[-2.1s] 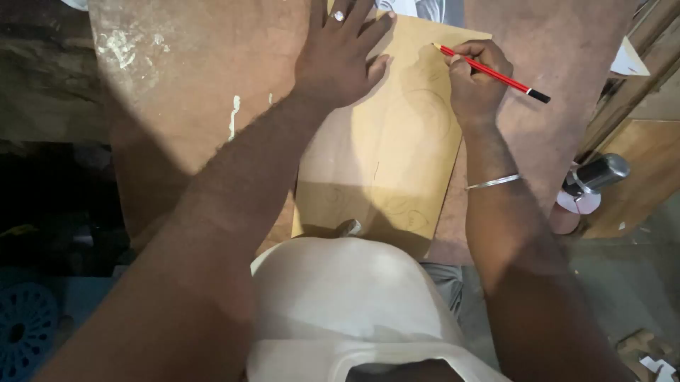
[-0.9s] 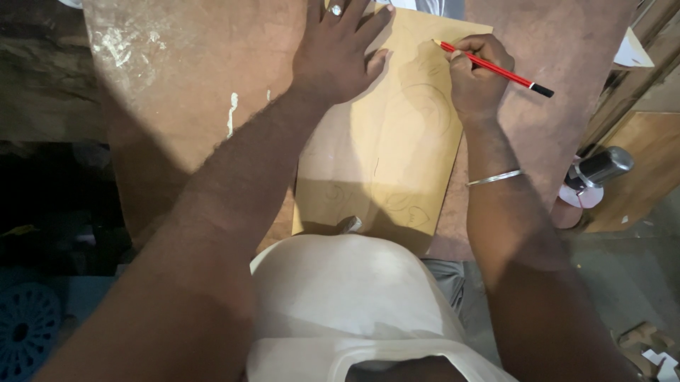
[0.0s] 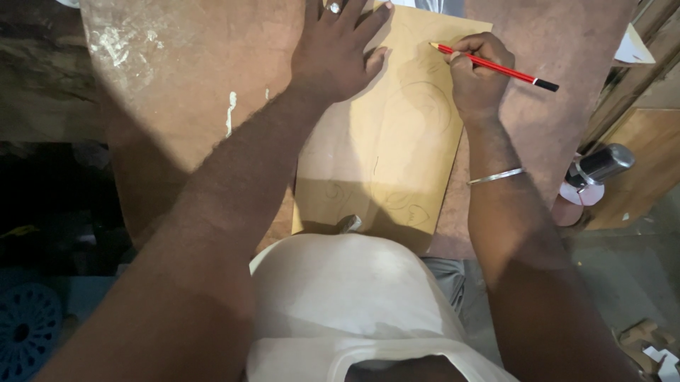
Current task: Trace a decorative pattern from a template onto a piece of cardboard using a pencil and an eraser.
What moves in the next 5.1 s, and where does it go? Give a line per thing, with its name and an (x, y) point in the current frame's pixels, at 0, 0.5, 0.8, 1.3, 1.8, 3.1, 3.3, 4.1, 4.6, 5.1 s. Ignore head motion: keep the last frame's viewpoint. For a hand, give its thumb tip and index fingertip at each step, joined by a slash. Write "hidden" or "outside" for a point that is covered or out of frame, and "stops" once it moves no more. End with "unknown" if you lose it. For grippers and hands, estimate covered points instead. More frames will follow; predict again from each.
right hand: (459, 54)/(458, 51) (463, 51)/(463, 48) (463, 52)/(463, 51) (465, 57)/(461, 55) (466, 56)/(466, 56) (470, 45)/(472, 42) (468, 41)/(471, 38) (472, 49)/(471, 47) (470, 56)/(470, 53) (467, 58)/(463, 55)

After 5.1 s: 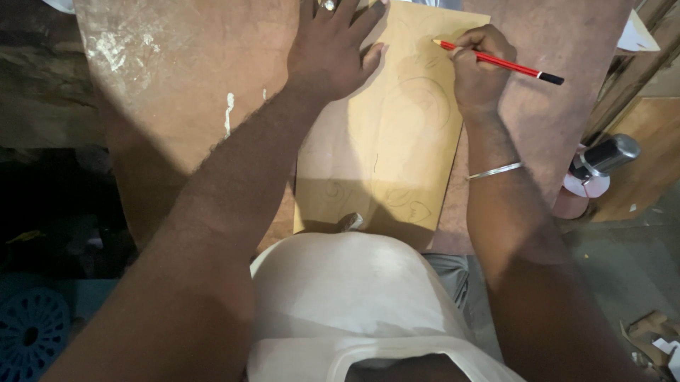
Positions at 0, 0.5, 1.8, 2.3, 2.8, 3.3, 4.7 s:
red pencil with black end: (498, 62) (502, 54) (394, 213) stops
left hand: (379, 44)/outside (380, 46)/outside (376, 45)/outside (376, 47)/outside (375, 45)/outside (376, 46)/outside (365, 49)/(360, 4)
right hand: (465, 49)/(461, 47) (473, 34)/(473, 27) (375, 200)/(371, 192) stops

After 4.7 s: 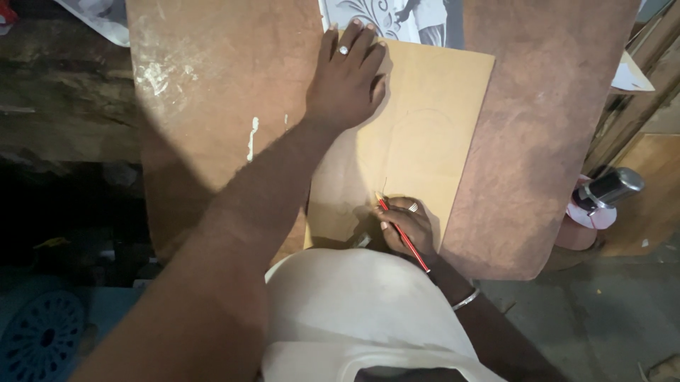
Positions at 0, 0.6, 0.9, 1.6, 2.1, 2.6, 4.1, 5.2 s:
red pencil with black end: (403, 232) (403, 233) (403, 233) (406, 231) (406, 230) (408, 229) (417, 229) (421, 235)
left hand: (381, 81)/(378, 43) (380, 80)/(377, 44) (382, 76)/(376, 37) (383, 77)/(376, 37) (382, 78)/(376, 38) (368, 60)/(353, 22) (358, 65)/(343, 23) (362, 71)/(342, 22)
right hand: (387, 220)/(381, 211) (387, 220)/(381, 212) (385, 219)/(381, 212) (386, 220)/(388, 207) (387, 220)/(389, 206) (388, 219)/(390, 205) (401, 220)/(403, 205) (404, 229)/(404, 209)

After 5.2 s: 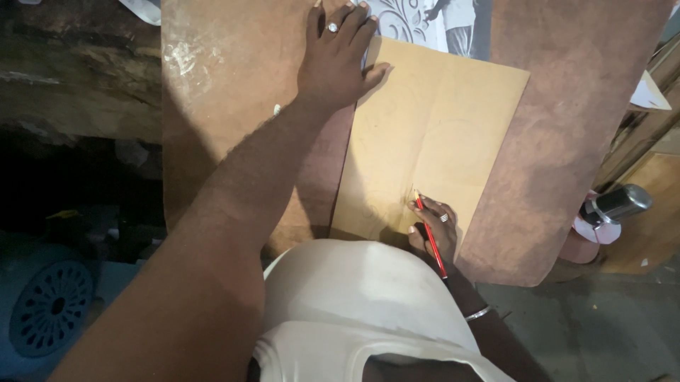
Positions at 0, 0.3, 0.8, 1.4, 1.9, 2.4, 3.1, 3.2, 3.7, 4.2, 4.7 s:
red pencil with black end: (430, 235) (412, 250) (406, 247) (431, 151) (417, 138) (414, 122) (413, 123) (412, 127) (402, 144) (398, 149) (410, 129)
small whitish eraser: hidden hidden hidden (411, 119) (403, 115) (400, 102) (397, 104) (397, 107) (393, 121) (389, 126) (399, 108)
left hand: (386, 67)/(370, 16) (387, 67)/(371, 16) (389, 74)/(377, 24) (393, 73)/(388, 32) (392, 75)/(394, 42) stops
right hand: (413, 227)/(416, 208) (402, 242)/(391, 233) (395, 246)/(384, 237) (423, 130)/(426, 119) (410, 124)/(413, 108) (406, 114)/(408, 95) (405, 113)/(403, 99) (404, 120)/(402, 102) (392, 130)/(399, 115) (388, 133)/(393, 121) (399, 116)/(404, 99)

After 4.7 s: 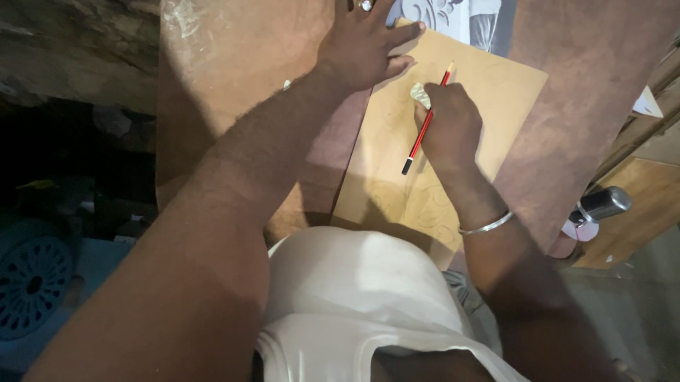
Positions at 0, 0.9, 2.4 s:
red pencil with black end: (428, 119) (427, 195) outside
tan cardboard sheet: (426, 142) (426, 142) (529, 94)
small whitish eraser: (421, 95) (387, 225) hidden
left hand: (409, 62)/(417, 24) (409, 59)/(416, 22) (416, 30)/(401, 21)
right hand: (418, 104)/(426, 87) (402, 198)/(403, 179) (675, 65)/(666, 70)

